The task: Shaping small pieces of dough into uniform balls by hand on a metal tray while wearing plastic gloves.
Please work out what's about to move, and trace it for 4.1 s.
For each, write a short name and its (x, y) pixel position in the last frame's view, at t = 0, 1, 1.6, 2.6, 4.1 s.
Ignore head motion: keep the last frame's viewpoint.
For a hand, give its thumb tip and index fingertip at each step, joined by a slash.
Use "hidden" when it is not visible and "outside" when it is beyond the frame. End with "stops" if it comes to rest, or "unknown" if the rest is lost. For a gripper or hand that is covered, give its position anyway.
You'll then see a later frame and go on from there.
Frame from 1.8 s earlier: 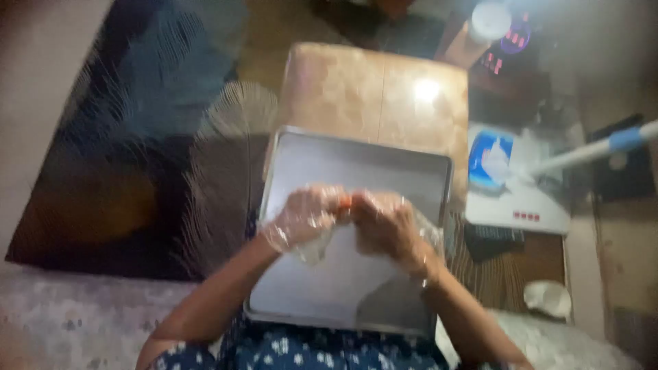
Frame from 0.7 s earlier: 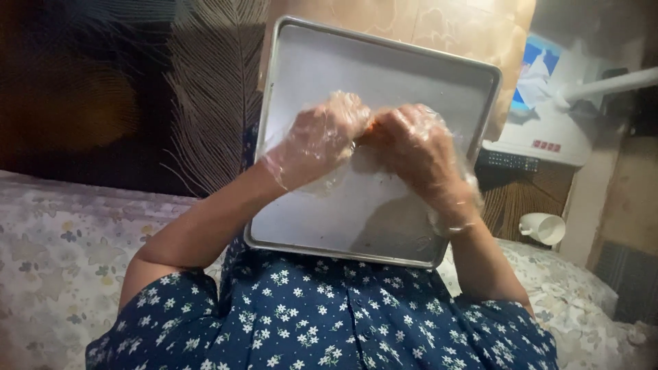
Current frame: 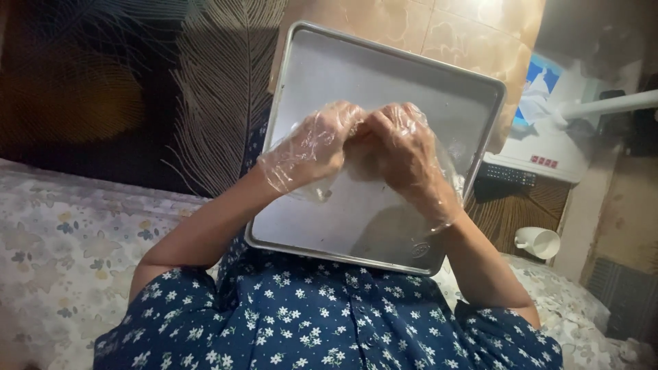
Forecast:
orange dough piece: (362, 131) (335, 140) (323, 134) (335, 123) (380, 88)
left hand: (335, 141)/(360, 133) (311, 136)/(307, 141) (319, 136)/(305, 143) (340, 115)/(317, 124) (301, 16)/(292, 29)
right hand: (369, 132)/(358, 135) (330, 159)/(340, 143) (320, 145)/(340, 154) (313, 170)/(324, 159) (387, 106)/(372, 83)

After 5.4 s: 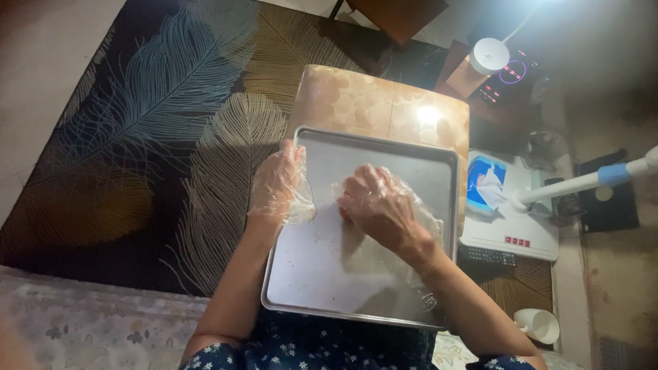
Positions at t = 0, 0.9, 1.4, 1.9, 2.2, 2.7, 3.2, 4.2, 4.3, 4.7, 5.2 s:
orange dough piece: (349, 209) hidden hidden hidden hidden hidden hidden (370, 210) (370, 215) (364, 208) (357, 199)
right hand: (335, 199)/(345, 194) (346, 197)/(356, 205) (320, 225)/(343, 212) (317, 209)/(336, 209) (325, 207)/(340, 212) (337, 224)/(333, 214) (338, 200)/(329, 207) (364, 195)/(354, 176) (366, 199)/(352, 180) (335, 233)/(354, 209) (345, 188)/(345, 192)

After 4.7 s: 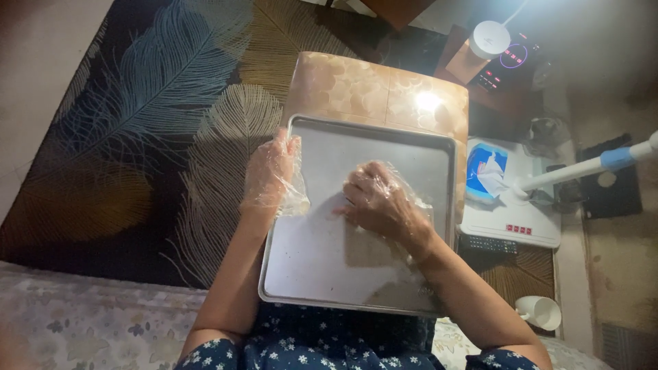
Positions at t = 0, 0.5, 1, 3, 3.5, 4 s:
orange dough piece: (360, 195) (352, 187) (345, 180) (367, 197) hidden hidden
left hand: (298, 141)/(289, 147) (297, 140)/(289, 149) (295, 139)/(287, 146) (364, 215)/(374, 176) (378, 217)/(380, 214) (399, 221)/(392, 219)
right hand: (330, 222)/(350, 198) (341, 176)/(341, 181) (339, 179)/(342, 172) (362, 139)/(351, 142) stops

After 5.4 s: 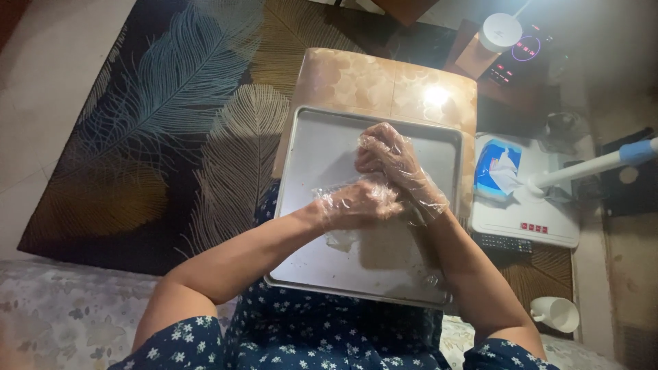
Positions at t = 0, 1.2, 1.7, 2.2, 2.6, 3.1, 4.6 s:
left hand: (399, 207)/(412, 205) (386, 206)/(380, 210) (383, 208)/(375, 210) (382, 217)/(374, 210) (381, 209)/(370, 212) (404, 196)/(391, 195) (360, 163)/(356, 164)
right hand: (364, 138)/(361, 136) (373, 131)/(368, 133) (372, 134)/(367, 135) (369, 136)/(365, 138) (368, 135)/(364, 137) (370, 136)/(364, 139) (366, 173)/(360, 176)

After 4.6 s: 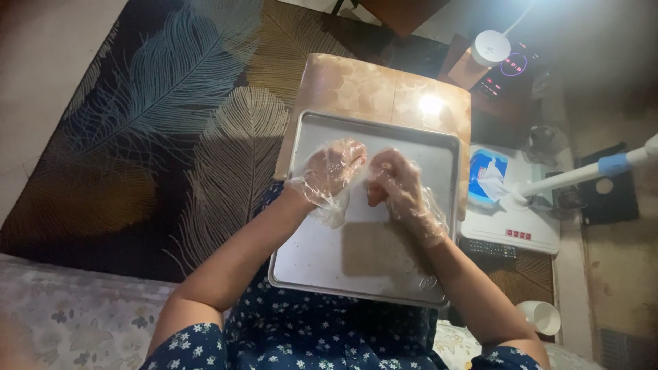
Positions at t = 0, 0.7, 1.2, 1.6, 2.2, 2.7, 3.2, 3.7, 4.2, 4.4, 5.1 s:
orange dough piece: (376, 193) (362, 200) hidden hidden hidden (362, 187) hidden hidden hidden hidden hidden
right hand: (374, 169)/(368, 172) (351, 205)/(358, 208) (355, 199)/(355, 197) (352, 185)/(359, 191) (349, 183)/(359, 194) (345, 181)/(350, 177) (335, 193)/(345, 190) (347, 193)/(351, 191) (342, 195)/(353, 194) (346, 185)/(358, 191) (352, 188)/(363, 189)

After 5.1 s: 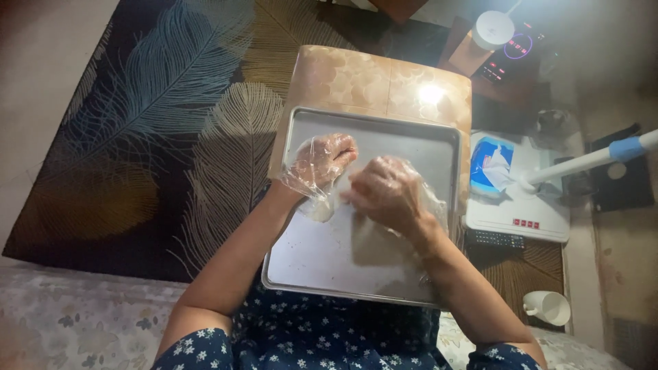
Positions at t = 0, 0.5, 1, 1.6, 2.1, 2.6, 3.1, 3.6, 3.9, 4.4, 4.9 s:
left hand: (353, 154)/(353, 155) (338, 148)/(344, 148) (352, 156)/(350, 159) (354, 155)/(350, 158) (356, 157)/(350, 158) (351, 158)/(348, 161) (348, 154)/(349, 158) (352, 157)/(351, 160) (351, 157)/(351, 160) (356, 155)/(357, 158) (357, 157)/(354, 158)
right hand: (344, 187)/(356, 187) (336, 192)/(323, 188) (330, 196)/(340, 195) (325, 204)/(332, 193) (319, 195)/(327, 189) (342, 184)/(343, 184) (351, 179)/(357, 178) (346, 191)/(351, 192) (349, 195)/(352, 194) (345, 189)/(348, 187) (339, 177)/(346, 184)

